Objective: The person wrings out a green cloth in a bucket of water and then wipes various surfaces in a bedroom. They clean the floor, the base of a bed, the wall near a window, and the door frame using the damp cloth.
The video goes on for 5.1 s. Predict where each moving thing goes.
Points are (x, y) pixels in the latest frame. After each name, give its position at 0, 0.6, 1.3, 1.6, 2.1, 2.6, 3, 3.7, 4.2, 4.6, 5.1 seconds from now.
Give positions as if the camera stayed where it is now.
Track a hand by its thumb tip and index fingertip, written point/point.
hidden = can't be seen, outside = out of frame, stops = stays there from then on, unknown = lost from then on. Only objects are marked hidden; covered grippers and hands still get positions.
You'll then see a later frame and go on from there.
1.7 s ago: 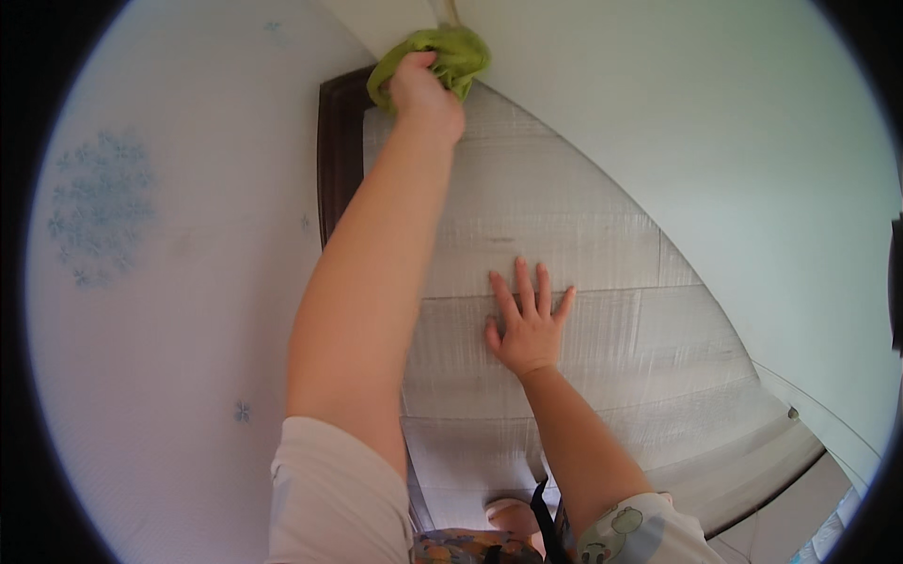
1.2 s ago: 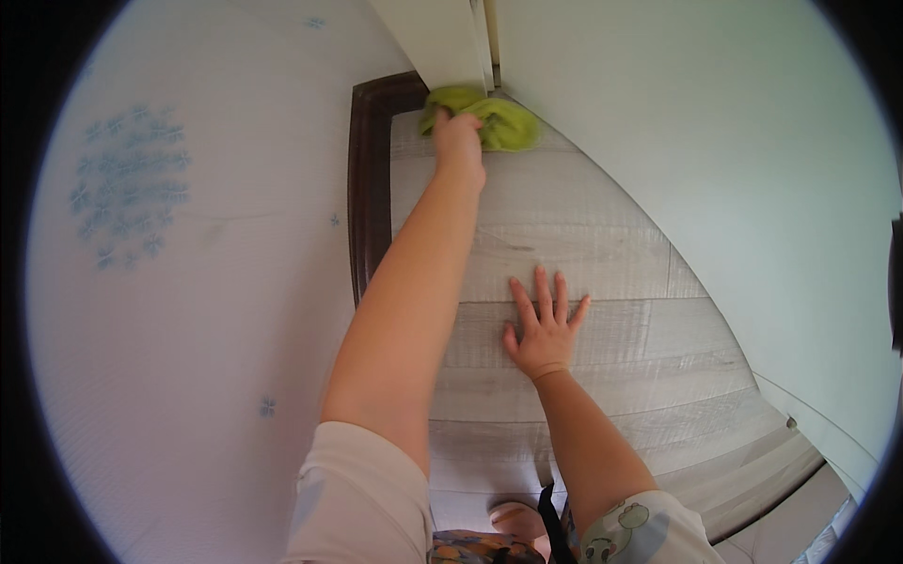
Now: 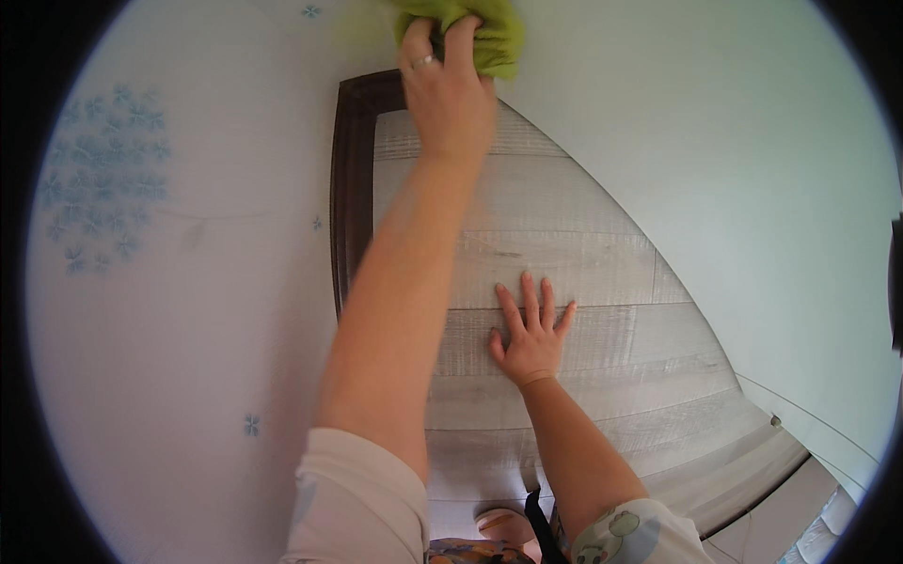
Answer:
green cloth: (466, 31) (492, 79) (432, 104) outside (453, 106) (550, 44) (541, 112) (551, 102) (552, 92) (541, 99) (588, 42)
left hand: (470, 77)/(465, 47) (451, 101)/(460, 76) (410, 112)/(417, 90) outside (452, 128)/(456, 119) (561, 99)/(540, 42) (563, 124)/(513, 78) (567, 121)/(519, 77) (565, 122)/(527, 69) (564, 121)/(522, 72) (654, 85)/(585, 26)

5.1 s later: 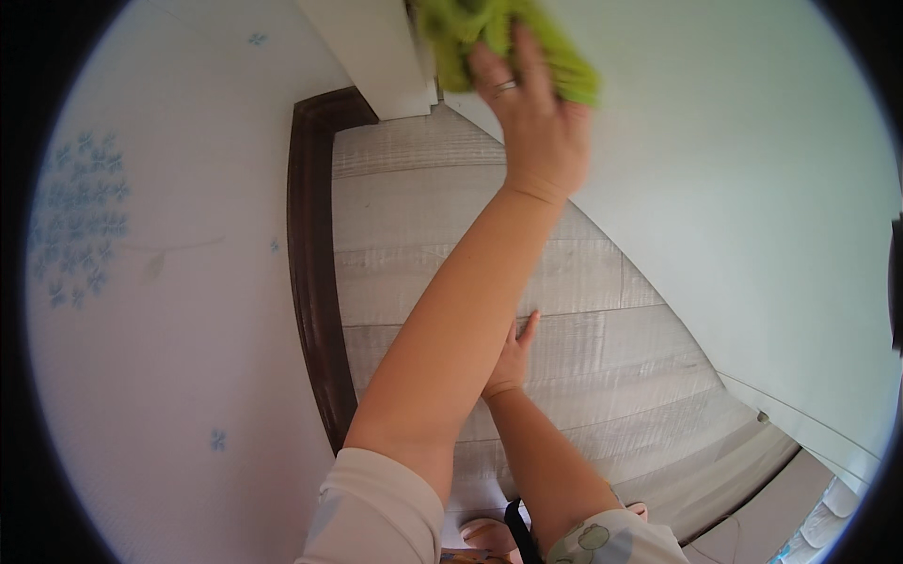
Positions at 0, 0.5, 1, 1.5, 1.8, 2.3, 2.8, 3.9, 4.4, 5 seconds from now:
green cloth: (505, 45) (492, 139) (626, 301) (471, 229) (514, 140) (551, 159) (388, 61) outside (494, 364) outside
left hand: (580, 80)/(504, 29) (515, 140)/(477, 119) (616, 286)/(622, 262) (490, 242)/(484, 203) (523, 156)/(478, 111) (559, 170)/(537, 146) (420, 90)/(373, 25) outside (480, 366)/(444, 334) (462, 533)/(401, 504)
right hand: (460, 342)/(468, 309) (461, 344)/(468, 303) (464, 342)/(470, 298) (470, 347)/(473, 305) (468, 343)/(477, 298) (461, 342)/(475, 303) (472, 349)/(476, 307) (471, 349)/(475, 304) (476, 335)/(481, 294) unknown

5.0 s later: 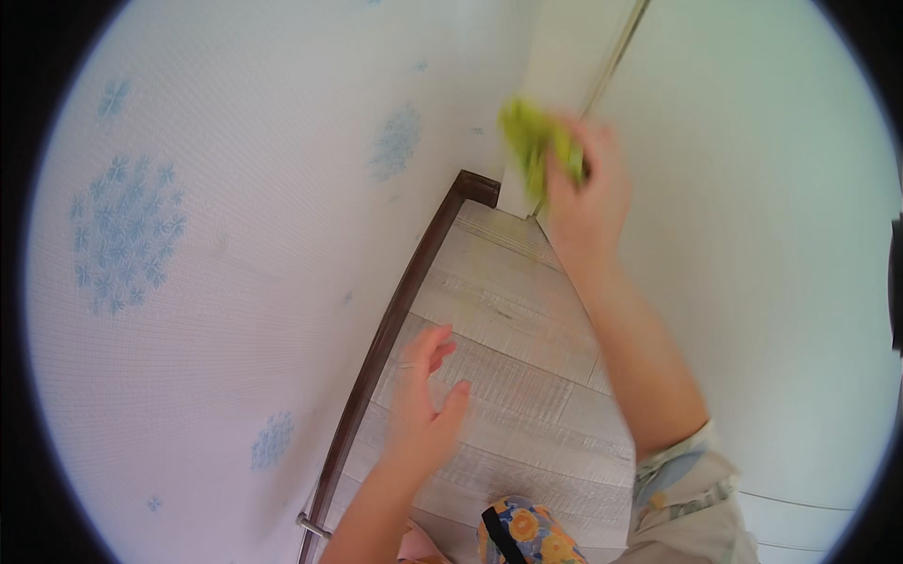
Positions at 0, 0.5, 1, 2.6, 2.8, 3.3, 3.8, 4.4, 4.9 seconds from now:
green cloth: (539, 145) (554, 160) (525, 217) (511, 224) (529, 246) (532, 227) (555, 338) (597, 307) (672, 492)
left hand: (458, 389)/(449, 338) (389, 501)/(393, 486) (363, 536)/(368, 525) (352, 436)/(362, 422) (354, 435)/(362, 423) (359, 438)/(369, 427) (356, 439)/(369, 428) (343, 429)/(358, 424) (339, 441)/(355, 428)
right hand: (549, 158)/(545, 127) (525, 167)/(517, 160) (538, 201)/(533, 197) (524, 214)/(526, 212) (547, 232)/(548, 226) (544, 217)/(545, 208) (557, 303)/(552, 295) (609, 346)/(612, 339) (679, 487)/(677, 487)

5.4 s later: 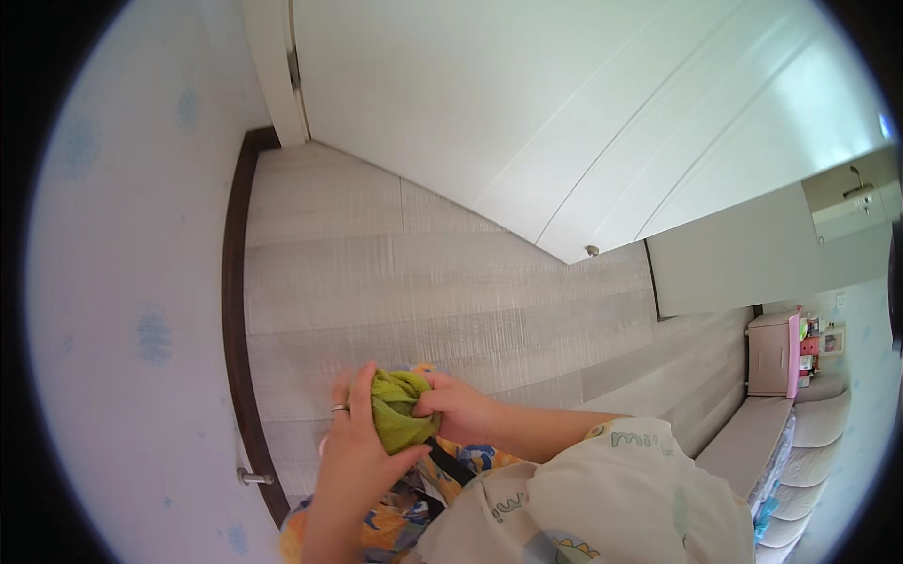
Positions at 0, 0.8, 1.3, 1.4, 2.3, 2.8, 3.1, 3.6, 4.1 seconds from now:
green cloth: (401, 409) (426, 560) outside outside hidden hidden hidden hidden hidden
left hand: (415, 444)/(375, 377) outside unknown
right hand: (417, 403)/(388, 386) (670, 338)/(662, 325) unknown

